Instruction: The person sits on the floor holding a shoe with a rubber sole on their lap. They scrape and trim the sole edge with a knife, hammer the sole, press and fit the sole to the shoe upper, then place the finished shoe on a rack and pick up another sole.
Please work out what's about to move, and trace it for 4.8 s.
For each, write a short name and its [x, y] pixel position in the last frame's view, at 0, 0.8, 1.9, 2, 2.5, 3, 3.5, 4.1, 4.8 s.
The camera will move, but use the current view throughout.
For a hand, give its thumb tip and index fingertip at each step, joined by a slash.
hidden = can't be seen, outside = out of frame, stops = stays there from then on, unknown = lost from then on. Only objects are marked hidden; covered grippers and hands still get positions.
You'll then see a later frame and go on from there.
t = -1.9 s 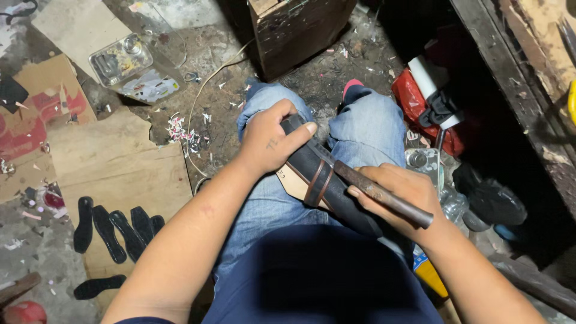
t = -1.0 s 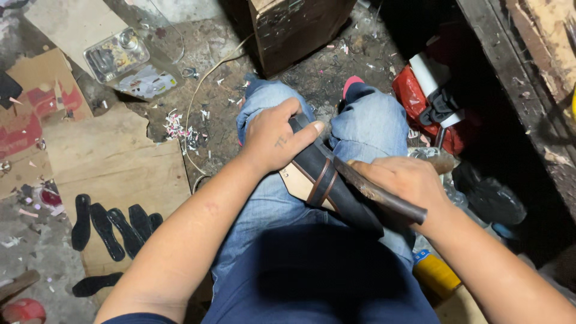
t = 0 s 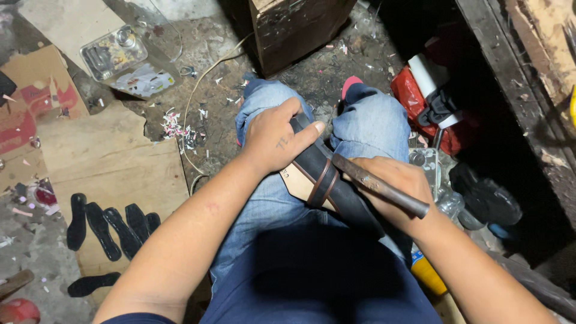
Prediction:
black strap shoe on wooden last: [329, 182] [338, 179] [286, 116] [275, 112] [269, 82] [315, 77] [269, 40] [319, 61] [341, 67]
cobbler's hammer with wooden handle: [376, 185] [444, 175] [356, 96] [345, 86] [360, 84] [404, 105] [340, 59] [400, 113] [407, 109]
left hand: [321, 130]/[298, 122] [321, 138]/[313, 127] [286, 72]/[271, 67] [275, 72]/[261, 64] [244, 72]/[239, 50] [297, 87]/[284, 64] [267, 61]/[249, 32] [302, 65]/[291, 46] [311, 66]/[299, 53]
right hand: [356, 185]/[349, 168] [411, 190]/[416, 166] [317, 106]/[322, 112] [303, 100]/[308, 106] [324, 98]/[328, 67] [361, 110]/[381, 103] [296, 72]/[322, 53] [359, 117]/[389, 107] [362, 108]/[380, 96]

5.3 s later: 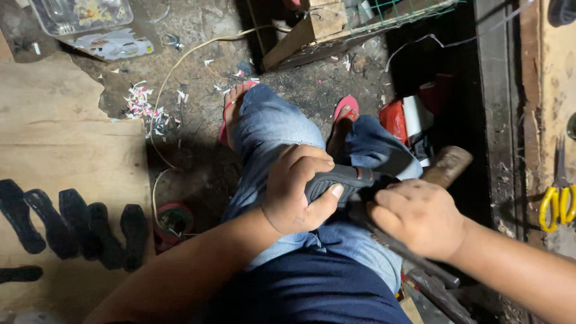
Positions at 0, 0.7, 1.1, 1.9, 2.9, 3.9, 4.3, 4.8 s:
black strap shoe on wooden last: [347, 184] [372, 205] [388, 226] [412, 228] [439, 222] [452, 215] [456, 218] [451, 224]
cobbler's hammer with wooden handle: [405, 241] [389, 239] [430, 261] [427, 246] outside [502, 238] [560, 248] outside
left hand: [337, 186]/[328, 165] [343, 194]/[333, 178] [351, 208]/[338, 191] [379, 212]/[369, 196] [412, 206]/[409, 192] [425, 221]/[427, 190] [428, 226]/[429, 195] [422, 233]/[423, 199]
right hand: [372, 226]/[371, 211] [354, 234]/[370, 231] [401, 277]/[408, 266] [422, 279]/[423, 267] outside/[528, 308] [486, 262]/[472, 265] [518, 273]/[500, 264] outside/[524, 321]

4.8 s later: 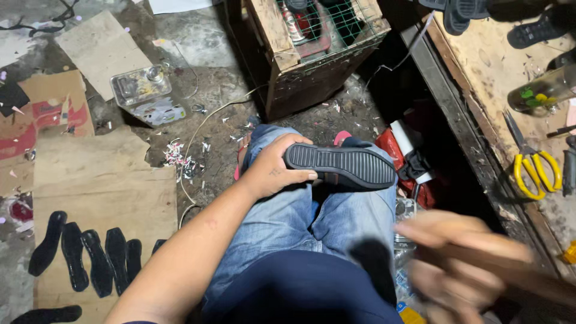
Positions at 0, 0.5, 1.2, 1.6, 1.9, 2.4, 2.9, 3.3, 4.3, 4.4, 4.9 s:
black strap shoe on wooden last: [338, 167] [340, 166] [371, 192] [375, 200] [391, 203] [382, 192] [364, 190] [362, 186] [355, 233] stops
cobbler's hammer with wooden handle: [513, 272] [356, 182] [394, 261] [386, 257] [393, 259] hidden hidden hidden [403, 257] [397, 261] [445, 267]
left hand: [312, 178]/[307, 147] [314, 178]/[310, 145] [324, 186]/[322, 173] [329, 199]/[325, 177] [324, 194]/[331, 180] [377, 214]/[381, 186] [354, 194]/[369, 188] [351, 205]/[360, 183] [350, 218]/[346, 196] [344, 220]/[341, 196] [354, 224]/[350, 189]
right hand: [429, 266]/[399, 232] [347, 217]/[350, 215] [386, 285]/[386, 275] [387, 282]/[389, 279] [403, 263]/[414, 232] [376, 260]/[395, 197] [396, 269]/[387, 214] [398, 265]/[391, 217] [399, 274]/[398, 249] [394, 278]/[405, 256] [438, 284]/[439, 244]

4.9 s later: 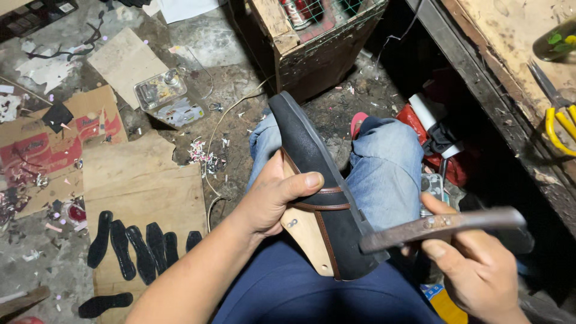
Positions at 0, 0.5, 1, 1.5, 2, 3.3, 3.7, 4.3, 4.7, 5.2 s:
black strap shoe on wooden last: [322, 193] [315, 196] [319, 195] [323, 195] [297, 184] [272, 180] [272, 177] [259, 168] [241, 182] [250, 184]
cobbler's hammer with wooden handle: [437, 227] [394, 245] [396, 246] [399, 266] [370, 217] [323, 218] [333, 187] [320, 200] [314, 214] [323, 204]
left hand: [316, 180]/[320, 149] [315, 179]/[319, 152] [322, 180]/[324, 148] [322, 180]/[326, 151] [305, 169]/[315, 139] [275, 163]/[282, 134] [275, 162]/[279, 129] [258, 149]/[265, 114] [261, 164]/[241, 98] [240, 105]/[254, 114]
right hand: [430, 246]/[432, 203] [364, 239]/[376, 205] [369, 238]/[377, 206] [387, 261]/[380, 226] [339, 221]/[344, 188] [297, 210]/[295, 192] [306, 192]/[306, 174] [289, 202]/[287, 180] [283, 219]/[280, 196] [297, 205]/[308, 199]

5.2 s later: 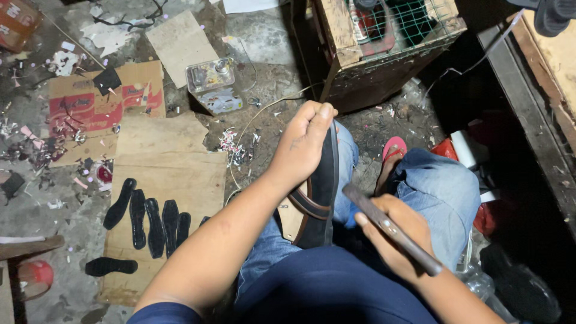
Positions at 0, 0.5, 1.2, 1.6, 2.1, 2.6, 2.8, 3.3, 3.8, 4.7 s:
black strap shoe on wooden last: [317, 189] [324, 186] [369, 179] [376, 192] [374, 202] [312, 145] [308, 142] [417, 195] [411, 202] [408, 182]
cobbler's hammer with wooden handle: [387, 225] [381, 209] [482, 260] [459, 275] [470, 254] [429, 225] [426, 262] hidden hidden hidden
left hand: [328, 109]/[335, 120] [327, 107]/[341, 117] [387, 210]/[380, 151] [391, 217]/[397, 170] [391, 230]/[404, 183] [318, 142]/[304, 100] [289, 105]/[281, 81] [355, 113]/[371, 96] [353, 128]/[360, 121] [371, 138]/[345, 98]
right hand: [359, 220]/[370, 216] [351, 200]/[367, 190] [420, 230]/[425, 229] [410, 256]/[426, 242] [421, 235]/[432, 226] [422, 238]/[439, 220] [415, 266]/[437, 264] [466, 240]/[436, 200] [460, 232]/[433, 207] [460, 234]/[422, 191]

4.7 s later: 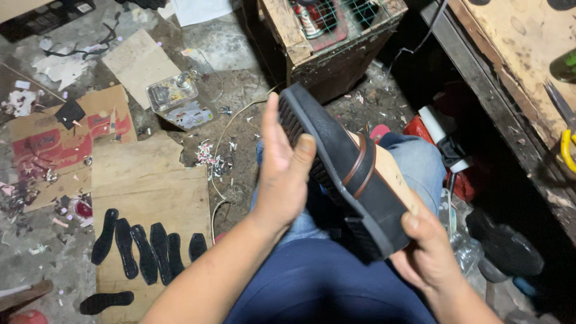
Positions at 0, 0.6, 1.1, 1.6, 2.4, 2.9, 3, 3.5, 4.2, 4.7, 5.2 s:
black strap shoe on wooden last: [353, 173] [361, 180] [396, 172] [363, 177] [344, 153] [326, 149] [325, 150] [281, 129] [344, 160] [357, 169] [351, 163]
left hand: [304, 135]/[277, 98] [332, 158]/[312, 105] [244, 139]/[321, 119] [348, 203]/[371, 184] [351, 199]/[357, 162] [333, 176]/[341, 149] [330, 176]/[335, 146] [275, 148]/[299, 125] [324, 201]/[339, 140] [345, 206]/[358, 159] [336, 173]/[357, 162]
right hand: [409, 216]/[375, 177] [386, 242]/[371, 197] [462, 176]/[462, 144] [431, 157]/[423, 117] [383, 187]/[383, 163] [371, 206]/[374, 156] [354, 209]/[363, 155] [368, 218]/[365, 209] [395, 158]/[414, 99] [444, 107]/[428, 120] [407, 137]/[422, 91]

